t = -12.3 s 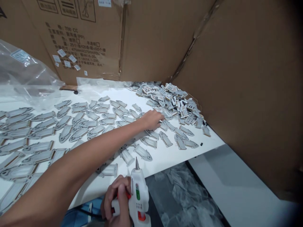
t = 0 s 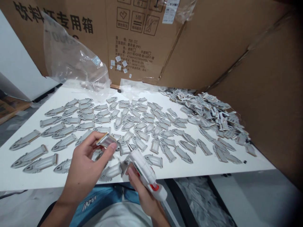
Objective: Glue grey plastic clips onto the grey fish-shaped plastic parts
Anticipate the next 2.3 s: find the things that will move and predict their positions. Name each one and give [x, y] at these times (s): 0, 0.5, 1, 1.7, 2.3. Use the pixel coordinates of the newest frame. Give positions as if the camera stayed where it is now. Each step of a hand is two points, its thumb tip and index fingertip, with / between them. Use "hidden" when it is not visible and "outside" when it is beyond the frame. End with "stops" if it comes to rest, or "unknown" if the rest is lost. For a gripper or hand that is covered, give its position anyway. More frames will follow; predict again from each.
grey fish-shaped plastic part: [108, 141] [112, 146] stops
left hand: [116, 141]/[109, 143] [117, 141]/[107, 138] [118, 143]/[113, 137] stops

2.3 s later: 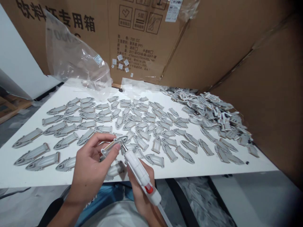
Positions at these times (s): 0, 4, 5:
white hot glue gun: [140, 173] [187, 196] [193, 200]
grey fish-shaped plastic part: [114, 144] [184, 121] [184, 121]
grey fish-shaped plastic part: [222, 154] [222, 154] [216, 152]
left hand: [120, 143]/[114, 138] [201, 142]/[204, 141] [214, 153]/[212, 152]
right hand: [128, 165]/[131, 177] [173, 177]/[156, 185] [182, 183]/[163, 181]

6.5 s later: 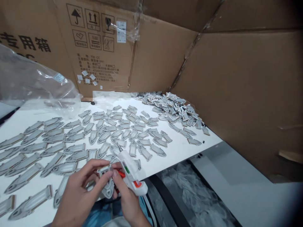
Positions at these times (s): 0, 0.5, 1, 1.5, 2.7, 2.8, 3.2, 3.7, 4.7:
white hot glue gun: [130, 172] [133, 172] [131, 171] [133, 171] [133, 172] [133, 172] [128, 173] [122, 175] [109, 180]
grey fish-shaped plastic part: [107, 182] [105, 179] [105, 178] [107, 177] [105, 182] [105, 182] [80, 159] [74, 158] [81, 161]
left hand: [110, 172]/[107, 164] [109, 167]/[103, 163] [106, 168]/[110, 159] [103, 167]/[105, 169] [108, 174]/[108, 166] [108, 175]/[108, 166] [79, 159]/[69, 158] [78, 157]/[74, 153] [81, 160]/[77, 157]
right hand: [115, 169]/[109, 168] [114, 169]/[109, 166] [115, 167]/[110, 174] [115, 167]/[111, 165] [113, 169]/[115, 190] [113, 170]/[114, 189] [109, 172]/[106, 176] unknown

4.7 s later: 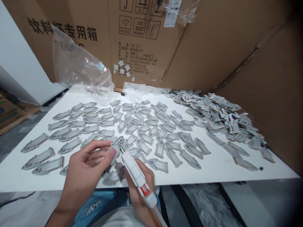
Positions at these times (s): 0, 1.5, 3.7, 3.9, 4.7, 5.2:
white hot glue gun: [137, 176] [137, 175] [149, 174] [147, 174] [139, 178] [138, 178]
grey fish-shaped plastic part: [115, 149] [115, 148] [110, 139] [111, 140] [105, 148] [104, 149]
left hand: [116, 148]/[110, 143] [116, 148]/[110, 144] [110, 142]/[104, 138] [111, 142]/[104, 138] [114, 146]/[103, 143] [114, 145]/[101, 145]
right hand: [122, 167]/[128, 171] [127, 167]/[131, 178] [132, 169]/[131, 177] unknown

